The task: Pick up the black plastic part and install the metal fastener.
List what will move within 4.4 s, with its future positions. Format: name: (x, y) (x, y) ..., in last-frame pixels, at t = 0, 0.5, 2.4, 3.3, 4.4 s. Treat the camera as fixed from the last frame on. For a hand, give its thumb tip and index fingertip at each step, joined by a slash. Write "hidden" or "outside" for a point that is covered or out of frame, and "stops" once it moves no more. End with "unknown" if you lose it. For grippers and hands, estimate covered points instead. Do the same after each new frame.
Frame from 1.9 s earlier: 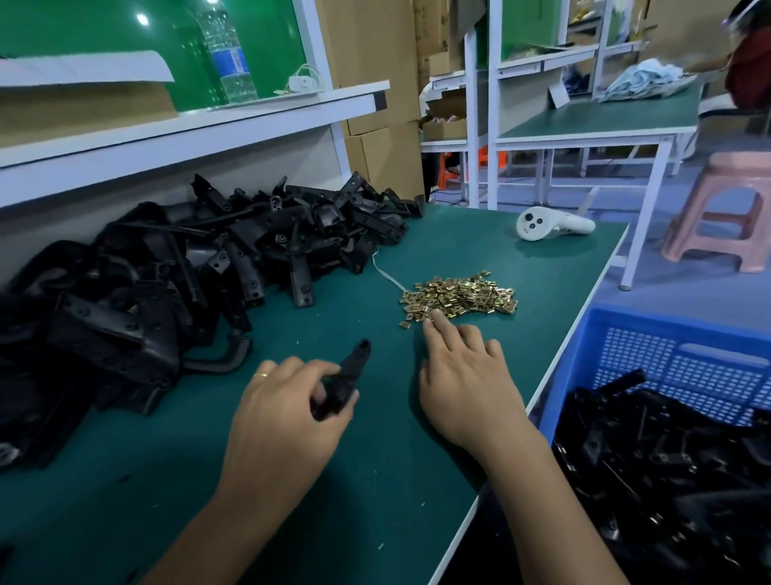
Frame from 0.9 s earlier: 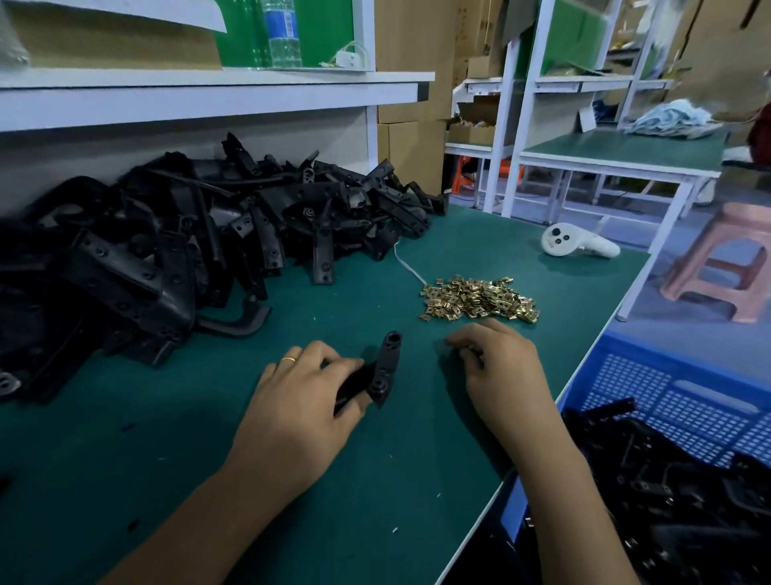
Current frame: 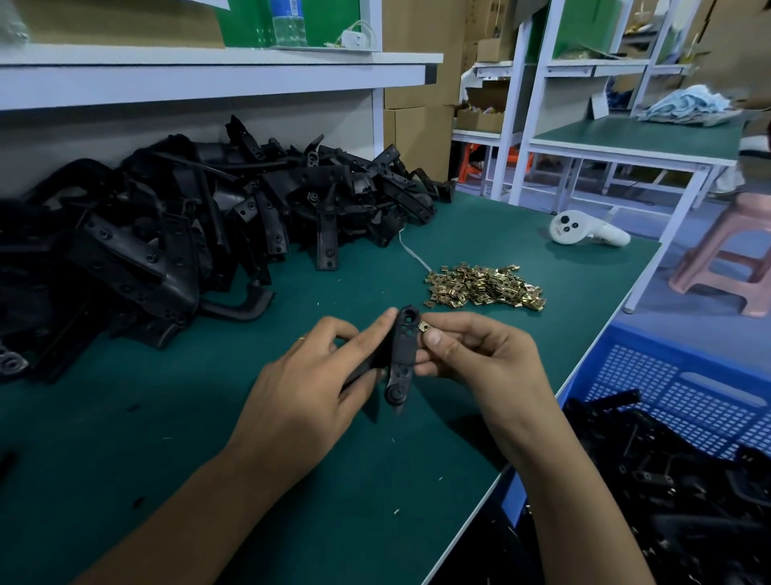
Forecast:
right hand: (432, 336)/(420, 324) (430, 330)/(416, 348) unknown

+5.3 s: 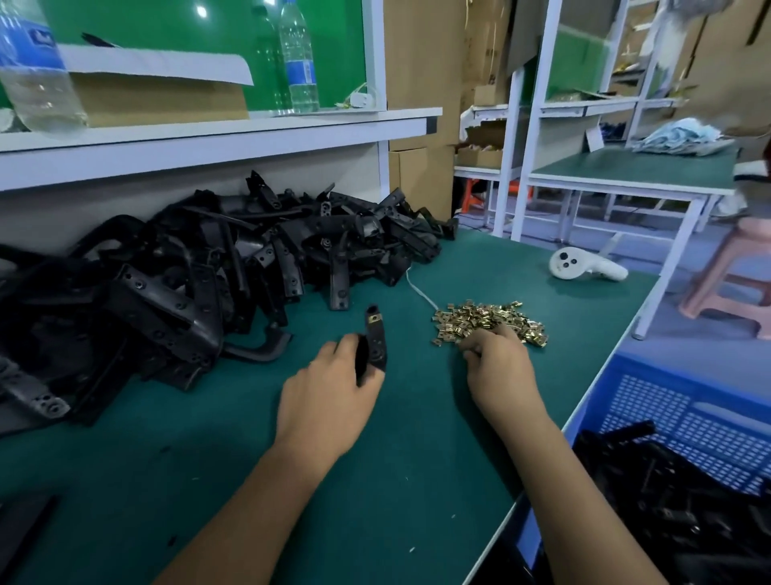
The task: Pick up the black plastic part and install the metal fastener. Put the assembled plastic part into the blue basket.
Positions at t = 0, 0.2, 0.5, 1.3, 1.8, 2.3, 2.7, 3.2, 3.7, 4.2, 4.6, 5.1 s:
black plastic part: (372, 344) (392, 373) (384, 389) (386, 388) (404, 377) (417, 372) (413, 368) (411, 373) (544, 321) hidden hidden hidden
black plastic part: (260, 351) (260, 351) (260, 351) (260, 351) (260, 351) (260, 351) (260, 351) (260, 351) (260, 351) (273, 344) (292, 359) (292, 356)
brass metal fastener: (375, 318) (399, 347) (391, 363) (396, 363) (412, 356) (426, 350) (421, 347) (421, 354) hidden hidden hidden hidden
brass metal fastener: hidden hidden hidden (431, 383) (443, 380) (432, 385) (431, 385) (413, 387) hidden hidden hidden hidden
left hand: (377, 358)/(364, 351) (389, 389)/(377, 355) (379, 411)/(367, 371) (381, 399)/(371, 352) (391, 392)/(390, 335) (393, 380)/(401, 322) (391, 378)/(397, 321) (391, 379)/(398, 326) (324, 331)/(337, 324) (283, 361)/(260, 334) (306, 359)/(289, 355) (297, 371)/(278, 372)
right hand: (478, 353)/(463, 351) (478, 350)/(473, 343) (455, 348)/(456, 331) (437, 386)/(439, 388) (453, 385)/(441, 380) (441, 377)/(426, 399) (441, 377)/(427, 398) (422, 380)/(411, 400) (537, 360)/(532, 354) (480, 371)/(463, 365) (471, 369)/(458, 367) (477, 371)/(475, 342)

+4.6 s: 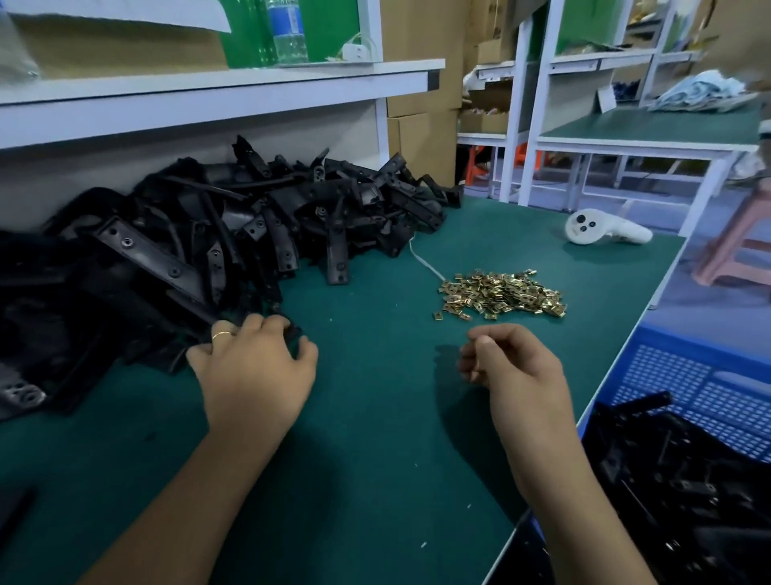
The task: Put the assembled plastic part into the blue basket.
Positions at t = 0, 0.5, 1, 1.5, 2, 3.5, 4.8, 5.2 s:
black plastic part: (287, 337) (286, 334) (386, 342) (408, 364) (421, 363) (418, 357) (423, 363) (423, 363)
brass metal fastener: hidden hidden hidden hidden (464, 347) (426, 330) stops
brass metal fastener: hidden hidden hidden hidden hidden hidden (483, 339) (475, 389)
left hand: (301, 336)/(284, 333) (293, 349)/(272, 351) (401, 354)/(375, 303) (441, 404)/(404, 320) (448, 394)/(433, 334) (445, 381)/(417, 323) (447, 386)/(417, 330) (447, 385)/(414, 329)
right hand: (484, 342)/(470, 340) (490, 345)/(487, 313) (495, 347)/(489, 332) (468, 345)/(472, 347) (469, 351)/(463, 331) (485, 335)/(489, 313) (490, 333)/(479, 331) (505, 344)/(483, 335)

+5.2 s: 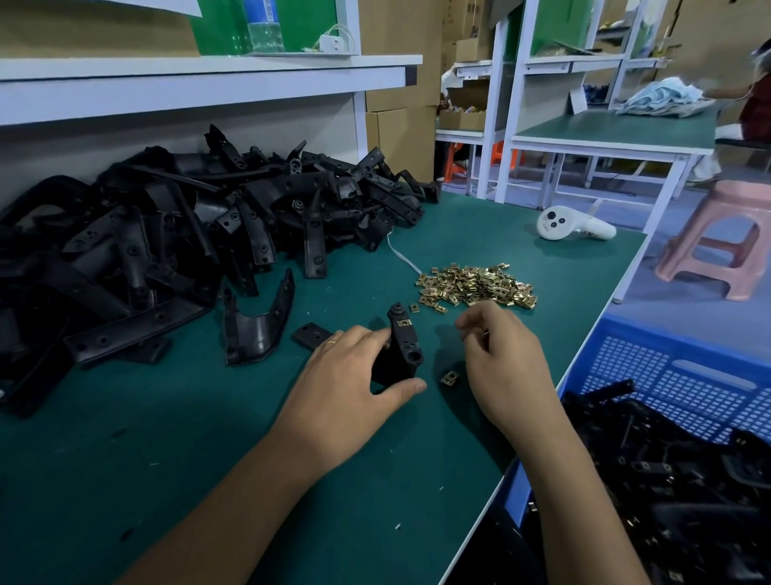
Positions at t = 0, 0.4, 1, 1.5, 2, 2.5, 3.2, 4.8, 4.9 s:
black plastic part: (398, 352) (397, 351) (397, 350) (397, 351) (389, 332) (394, 333) (387, 327) hidden hidden
black plastic part: (255, 330) (255, 330) (255, 330) (255, 330) (255, 330) (255, 330) (255, 330) (276, 316) (272, 317)
brass metal fastener: (405, 322) (403, 322) (404, 322) (404, 322) (398, 304) (404, 306) (396, 302) hidden hidden
brass metal fastener: (449, 378) (447, 379) (454, 361) (452, 355) (439, 340) (418, 341) (412, 339) hidden hidden
left hand: (422, 374)/(390, 321) (421, 373)/(389, 321) (421, 373)/(390, 320) (421, 375)/(389, 322) (415, 367)/(387, 303) (411, 368)/(392, 306) (412, 367)/(383, 303) (270, 314)/(235, 311) (264, 327)/(227, 310)
right hand: (478, 334)/(457, 326) (451, 377)/(446, 366) (467, 351)/(456, 352) (465, 348)/(456, 337) (442, 341)/(459, 333) (425, 345)/(429, 345) (422, 345)/(421, 334) (515, 316)/(506, 308) (520, 320)/(509, 313)

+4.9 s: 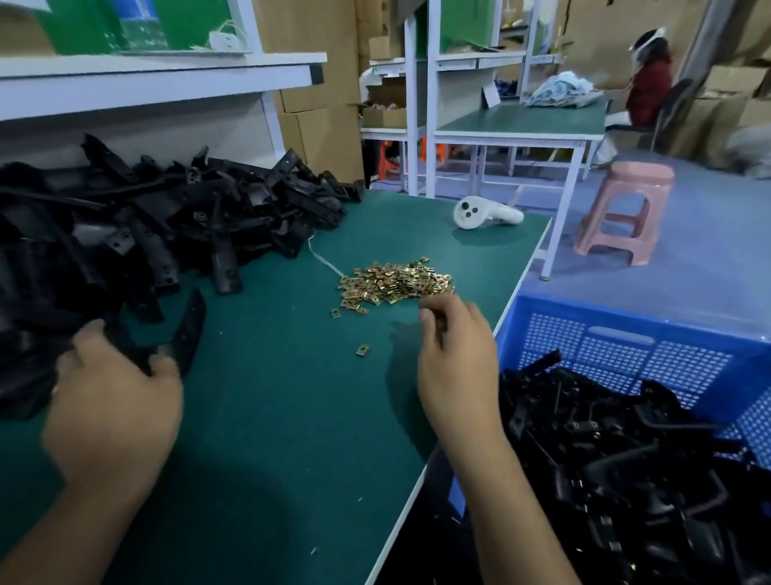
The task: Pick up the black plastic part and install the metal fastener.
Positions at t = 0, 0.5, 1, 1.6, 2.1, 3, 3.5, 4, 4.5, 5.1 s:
black plastic part: (166, 345) (234, 376) (242, 390) (262, 370) (294, 372) (310, 373) (312, 369) (312, 371) (316, 372) (327, 367)
brass metal fastener: (363, 350) (358, 351) (353, 348) (347, 345) (379, 321) (349, 339) (337, 342) (338, 346) (339, 346) (333, 342)
left hand: (160, 357)/(112, 344) (250, 354)/(232, 320) (223, 379)/(216, 324) (255, 328)/(224, 284) (330, 392)/(299, 310) (334, 421)/(338, 344) (337, 408)/(322, 342) (334, 407)/(321, 341) (338, 405)/(331, 343) (338, 401)/(335, 348)
right hand: (429, 313)/(419, 307) (363, 349)/(362, 331) (361, 354)/(371, 352) (357, 345)/(361, 338) (380, 321)/(385, 321) (354, 337)/(355, 334) (347, 349)/(352, 340) (346, 352)/(351, 343) (349, 352)/(353, 348) (352, 363)/(329, 325)

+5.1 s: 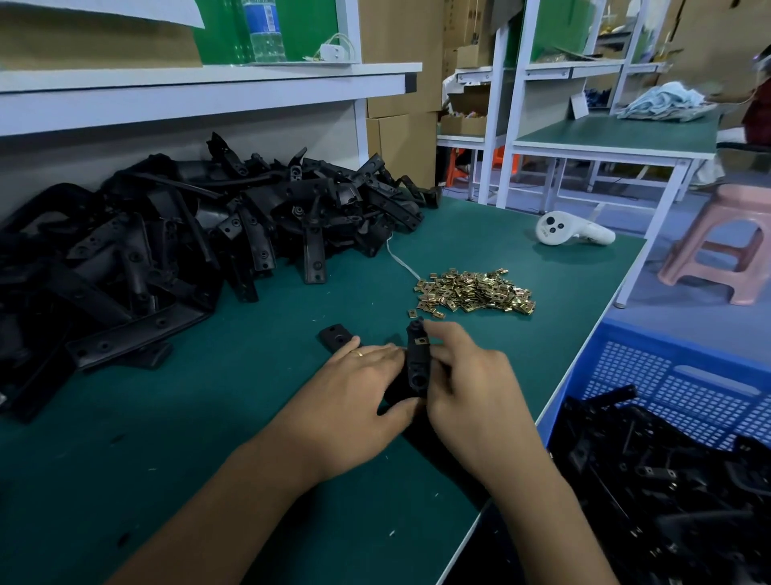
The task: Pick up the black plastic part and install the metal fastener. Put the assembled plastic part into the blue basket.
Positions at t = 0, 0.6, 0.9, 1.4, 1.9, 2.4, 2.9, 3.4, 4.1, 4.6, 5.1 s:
black plastic part: (412, 364) (405, 360) (400, 354) (387, 350) (386, 348) (388, 345) (395, 347) (386, 339) (393, 346) (389, 346) (546, 280)
brass metal fastener: (420, 341) (411, 336) (406, 332) (391, 325) (390, 324) (390, 318) (400, 322) (389, 313) (395, 320) (392, 321) hidden
brass metal fastener: hidden hidden hidden (424, 328) (427, 347) (431, 341) (420, 352) (414, 352) (413, 351) (399, 354) hidden
left hand: (422, 398)/(417, 347) (427, 394)/(415, 349) (424, 385)/(408, 344) (414, 373)/(396, 344) (413, 373)/(389, 341) (419, 375)/(394, 335) (427, 385)/(400, 334) (416, 371)/(395, 331) (419, 379)/(396, 336) (394, 380)/(380, 346) (362, 318)/(333, 277)
right hand: (437, 364)/(417, 325) (449, 389)/(410, 340) (466, 340)/(457, 310) (438, 342)/(426, 315) (429, 349)/(429, 340) (435, 342)/(432, 337) (422, 327)/(432, 367) (417, 328)/(426, 372) (417, 327)/(430, 376) (403, 329)/(432, 388) (560, 314)/(558, 316)

